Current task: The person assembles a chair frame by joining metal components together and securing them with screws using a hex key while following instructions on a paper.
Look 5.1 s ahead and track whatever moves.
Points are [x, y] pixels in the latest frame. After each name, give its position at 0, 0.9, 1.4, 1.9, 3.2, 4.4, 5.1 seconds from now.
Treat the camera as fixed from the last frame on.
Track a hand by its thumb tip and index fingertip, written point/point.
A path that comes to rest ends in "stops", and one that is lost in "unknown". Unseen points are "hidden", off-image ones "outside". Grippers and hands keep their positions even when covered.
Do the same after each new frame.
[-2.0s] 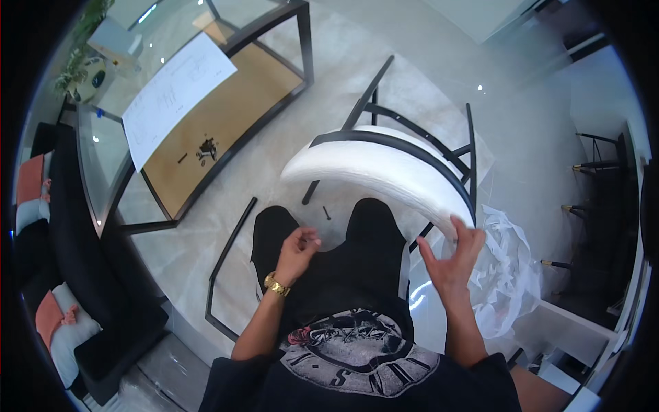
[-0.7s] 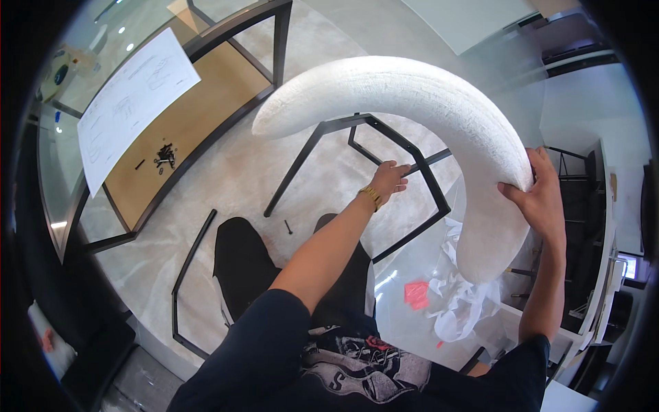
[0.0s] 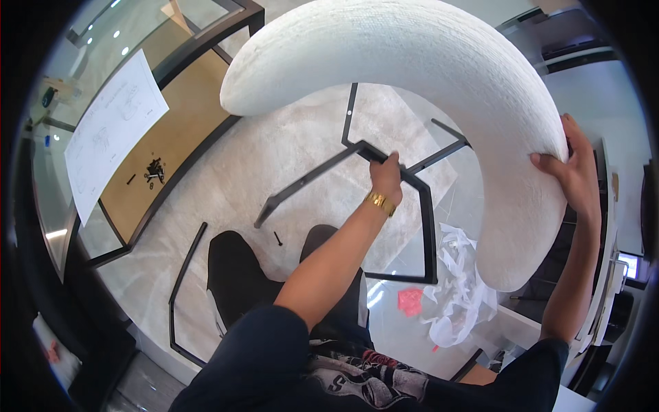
chair back with white curved backrest and black legs: [453, 57] [539, 81] [557, 91] [571, 109] [574, 132] [573, 158] [573, 146]
black metal front leg frame: [393, 166] [390, 232] [389, 205] [408, 193] [405, 184] [396, 182] [402, 184]
left hand: [394, 148]/[388, 152] [396, 234]/[365, 203] [396, 202]/[389, 173] [419, 183]/[418, 173] [383, 140]/[383, 139] [381, 136]/[383, 132] [385, 139]/[385, 131]
right hand: [536, 167]/[542, 128] [610, 169]/[597, 137] [599, 121]/[595, 106] [595, 100]/[596, 100] [419, 213]/[437, 204] [443, 210]/[455, 205] [417, 217]/[444, 199]

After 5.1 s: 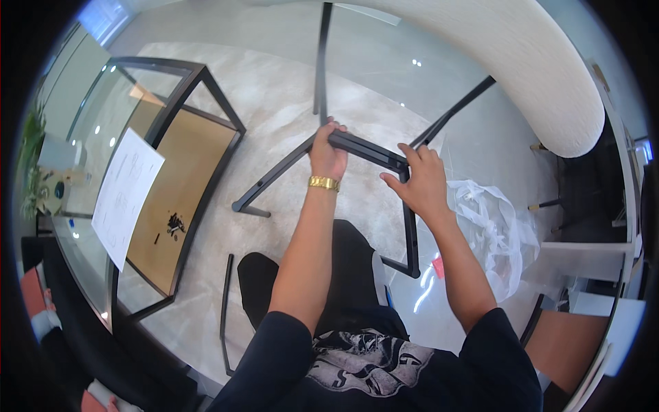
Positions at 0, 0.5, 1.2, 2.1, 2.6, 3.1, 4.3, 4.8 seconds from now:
chair back with white curved backrest and black legs: [494, 36] [437, 2] outside outside outside [425, 13] [453, 4] outside
black metal front leg frame: [368, 154] [363, 137] [363, 139] [363, 142] [362, 147] [362, 141] [361, 151] [362, 146]
left hand: [332, 124]/[332, 118] [347, 115]/[342, 117] [345, 117]/[343, 114] [346, 118]/[342, 120] [340, 120]/[341, 122] [335, 110]/[345, 121] [338, 120]/[338, 133] [344, 119]/[347, 125]
right hand: [387, 175]/[403, 148] [379, 150]/[403, 149] [373, 153]/[397, 149] [370, 156]/[397, 155] [368, 161]/[395, 158] [370, 154]/[396, 151] [367, 167]/[387, 158] [379, 158]/[388, 152]

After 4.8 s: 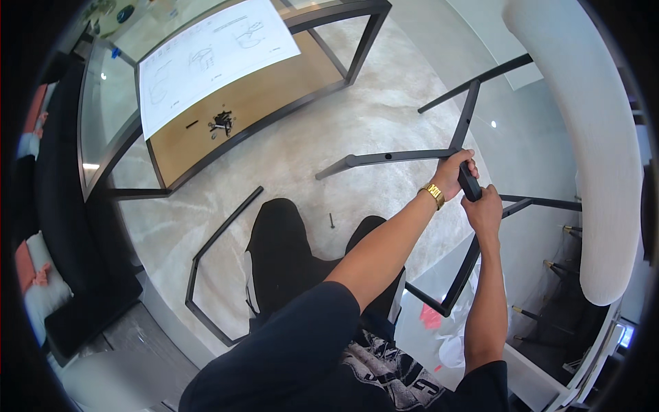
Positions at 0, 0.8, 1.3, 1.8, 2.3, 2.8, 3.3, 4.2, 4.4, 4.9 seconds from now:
chair back with white curved backrest and black legs: [597, 129] [590, 134] [589, 127] [588, 127] [584, 145] [574, 142] [588, 140] [603, 203] [599, 198] [603, 188]
black metal front leg frame: [465, 180] [479, 179] [490, 183] [491, 186] [487, 186] [489, 184] [476, 182] [446, 179] [451, 180] [454, 178]
left hand: [472, 150]/[470, 156] [236, 177]/[233, 174] [252, 168]/[246, 165] [218, 134]/[211, 132] [218, 135]/[215, 135] [207, 139]/[206, 141] [202, 148]/[204, 150] [443, 176]/[449, 169] [449, 180]/[455, 169] [454, 180]/[460, 169]
right hand: [468, 199]/[476, 198] [480, 196]/[491, 198] [487, 199]/[494, 197] [488, 200]/[495, 196] [484, 200]/[493, 200] [485, 199]/[492, 200] [474, 202]/[489, 191] [456, 200]/[466, 200] [458, 204]/[468, 203] [460, 199]/[472, 197]

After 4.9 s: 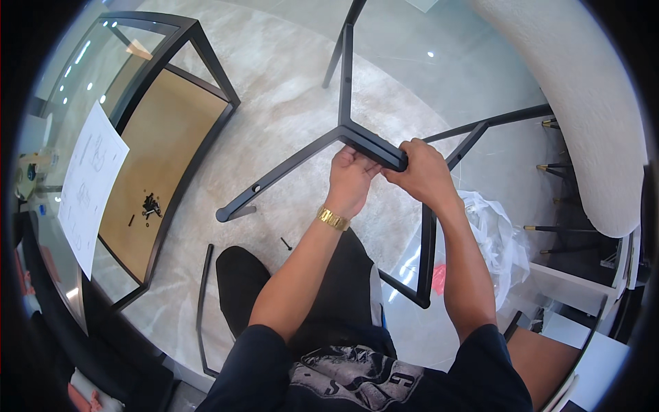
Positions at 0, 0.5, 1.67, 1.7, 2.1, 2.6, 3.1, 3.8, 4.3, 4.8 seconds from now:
chair back with white curved backrest and black legs: [571, 77] [572, 81] [578, 70] [576, 69] [572, 63] [578, 70] [574, 71] [570, 67] [574, 72] [579, 98]
black metal front leg frame: [372, 152] [374, 153] [391, 158] [390, 159] [387, 159] [389, 159] [389, 161] [389, 159] [388, 160] [384, 166]
right hand: [389, 173]/[404, 162] [388, 175]/[405, 165] [405, 213]/[413, 212] [404, 214]/[413, 212] [404, 212]/[415, 215] [410, 207]/[422, 209] [406, 207]/[418, 209] [410, 206]/[428, 190] [410, 205]/[431, 171] [412, 210]/[430, 190]

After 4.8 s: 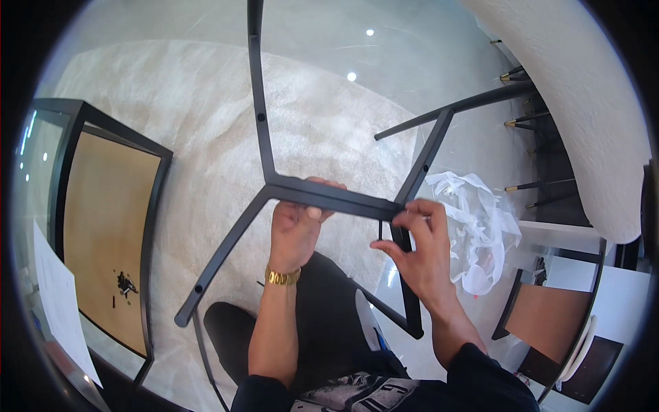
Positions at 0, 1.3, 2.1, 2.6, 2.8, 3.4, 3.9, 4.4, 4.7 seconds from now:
chair back with white curved backrest and black legs: [571, 72] [549, 59] [510, 76] [423, 97] [422, 97] [535, 74] [582, 123] [582, 135] [585, 133]
long black screw: [380, 230] [373, 245] [425, 222] [393, 193] [390, 193] [385, 190] [375, 179] [371, 173] [373, 172]
left hand: [319, 207]/[323, 182] [321, 203]/[319, 188] [325, 206]/[311, 192] [327, 204]/[312, 194] [328, 202]/[312, 192] [322, 201]/[317, 184] [315, 185]/[320, 180] [314, 180]/[318, 178] [314, 180]/[317, 178]
right hand: [380, 245]/[396, 220] [372, 255]/[383, 253] [428, 219]/[431, 203] [412, 184]/[398, 170] [410, 185]/[396, 171] [393, 176]/[390, 171] [383, 167]/[381, 163] [381, 159]/[380, 154] [382, 158]/[381, 155]

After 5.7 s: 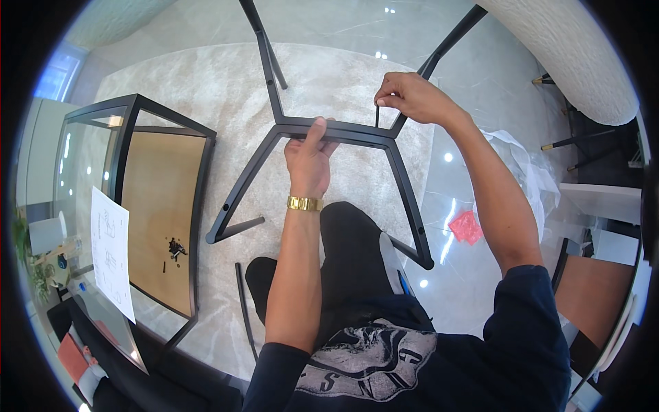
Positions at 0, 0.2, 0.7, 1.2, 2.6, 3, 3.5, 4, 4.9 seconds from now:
chair back with white curved backrest and black legs: [556, 36] [557, 35] [509, 15] [386, 51] [542, 33] [547, 21] outside outside outside
right hand: [379, 101]/[381, 99] [379, 99]/[381, 99] [381, 111]/[389, 112] [374, 106]/[381, 100] [370, 102]/[379, 105] [373, 103]/[381, 107] [365, 99]/[393, 102] [369, 99]/[374, 101] [365, 100]/[382, 105]

